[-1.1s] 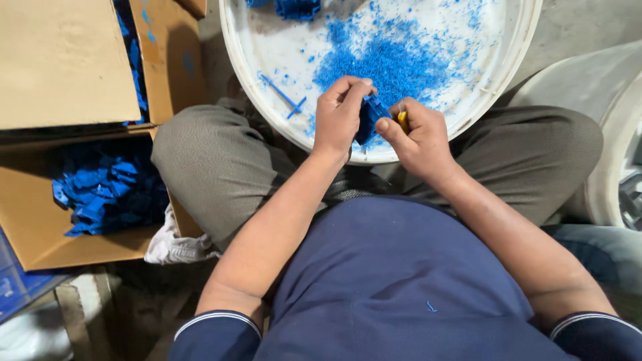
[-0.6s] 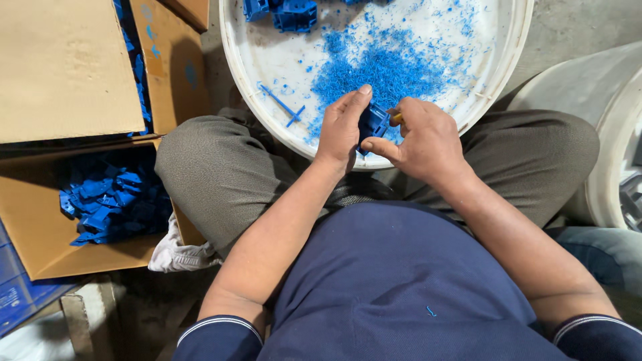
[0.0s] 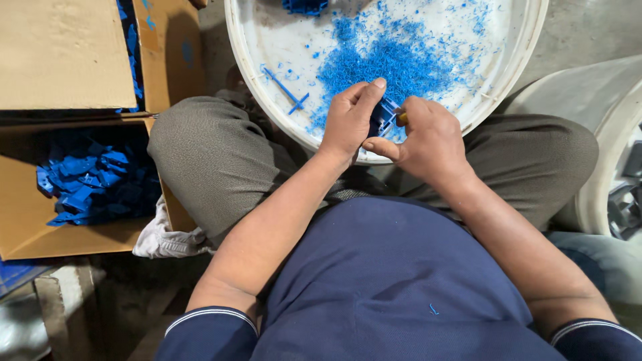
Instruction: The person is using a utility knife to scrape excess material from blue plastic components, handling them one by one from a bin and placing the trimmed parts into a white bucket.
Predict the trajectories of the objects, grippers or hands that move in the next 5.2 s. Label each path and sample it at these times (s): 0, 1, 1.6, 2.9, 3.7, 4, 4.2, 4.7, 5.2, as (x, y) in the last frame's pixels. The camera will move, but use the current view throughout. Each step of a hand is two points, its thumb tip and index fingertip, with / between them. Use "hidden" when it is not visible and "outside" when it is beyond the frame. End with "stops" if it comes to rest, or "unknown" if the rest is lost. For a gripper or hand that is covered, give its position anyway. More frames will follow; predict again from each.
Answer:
blue plastic component: (382, 115) (387, 105) (384, 94) (371, 106) (374, 109) stops
left hand: (380, 83)/(372, 111) (386, 80)/(375, 103) (383, 101)/(377, 100) (356, 66)/(365, 89) (373, 70)/(359, 100) (375, 72)/(360, 100) (374, 72)/(361, 100) (384, 73)/(379, 91) (391, 82)/(378, 100)
right hand: (365, 149)/(406, 124) (376, 130)/(409, 136) (374, 127)/(406, 124) (404, 117)/(389, 125) (382, 124)/(384, 119) (380, 125)/(385, 116) (389, 116)/(387, 110) (372, 141)/(399, 109) (368, 144)/(403, 119)

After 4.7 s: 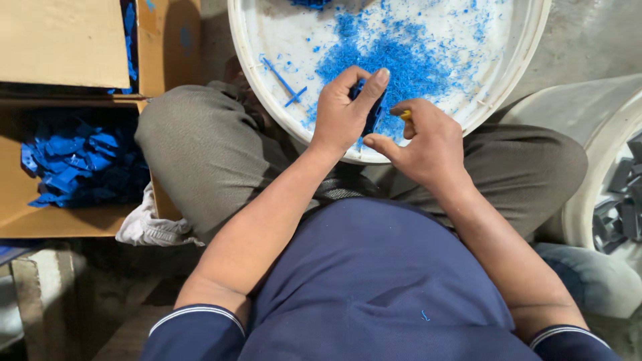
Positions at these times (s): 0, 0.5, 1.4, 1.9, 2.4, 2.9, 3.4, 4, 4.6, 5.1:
yellow utility knife: (406, 116) (398, 122) (395, 124) (398, 121) (394, 127) (391, 133) (394, 129) (392, 128) (392, 131) (399, 124)
left hand: (385, 75)/(378, 93) (391, 85)/(376, 102) (393, 80)/(375, 101) (387, 74)/(374, 96) (390, 75)/(375, 98) (387, 68)/(373, 93) (385, 67)/(373, 93) (385, 65)/(374, 93) (381, 64)/(371, 92) (354, 63)/(357, 85)
right hand: (367, 143)/(396, 112) (363, 146)/(399, 123) (360, 145)/(398, 128) (360, 149)/(398, 126) (359, 142)/(397, 132) (360, 139)/(394, 133) (360, 138)/(394, 130) (359, 136)/(393, 131) (358, 138)/(395, 133) (368, 125)/(399, 134)

